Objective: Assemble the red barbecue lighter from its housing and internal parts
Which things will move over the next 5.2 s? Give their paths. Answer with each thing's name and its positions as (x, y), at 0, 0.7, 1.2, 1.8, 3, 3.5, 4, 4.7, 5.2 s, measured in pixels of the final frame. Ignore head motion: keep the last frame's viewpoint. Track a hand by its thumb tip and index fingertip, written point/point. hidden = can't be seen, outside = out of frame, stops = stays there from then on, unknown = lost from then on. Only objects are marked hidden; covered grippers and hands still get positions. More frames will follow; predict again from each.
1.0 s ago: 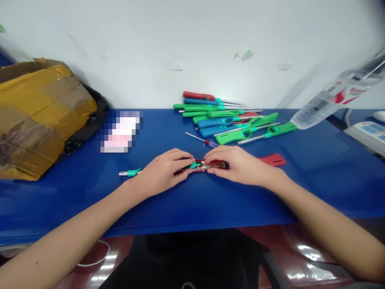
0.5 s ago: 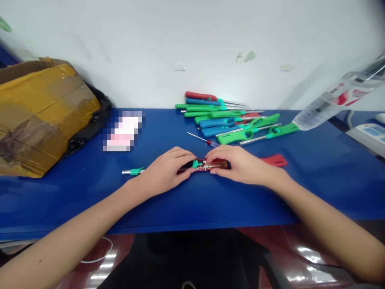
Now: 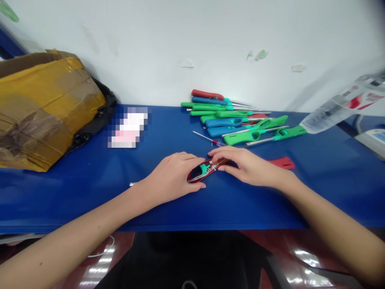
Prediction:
red lighter housing half: (208, 171) (207, 168) (206, 163) stops
lighter internal assembly with metal wand and teal trigger: (202, 170) (199, 167) (198, 163) (198, 163) (197, 164) (198, 164) (199, 162) stops
left hand: (204, 186)/(207, 164) (197, 173)/(206, 168) (199, 169)/(197, 163) (197, 163)/(197, 166) (194, 163)/(200, 161) (196, 162)/(199, 162) (196, 161)/(200, 162) (199, 162)/(200, 166) (198, 166)/(201, 168)

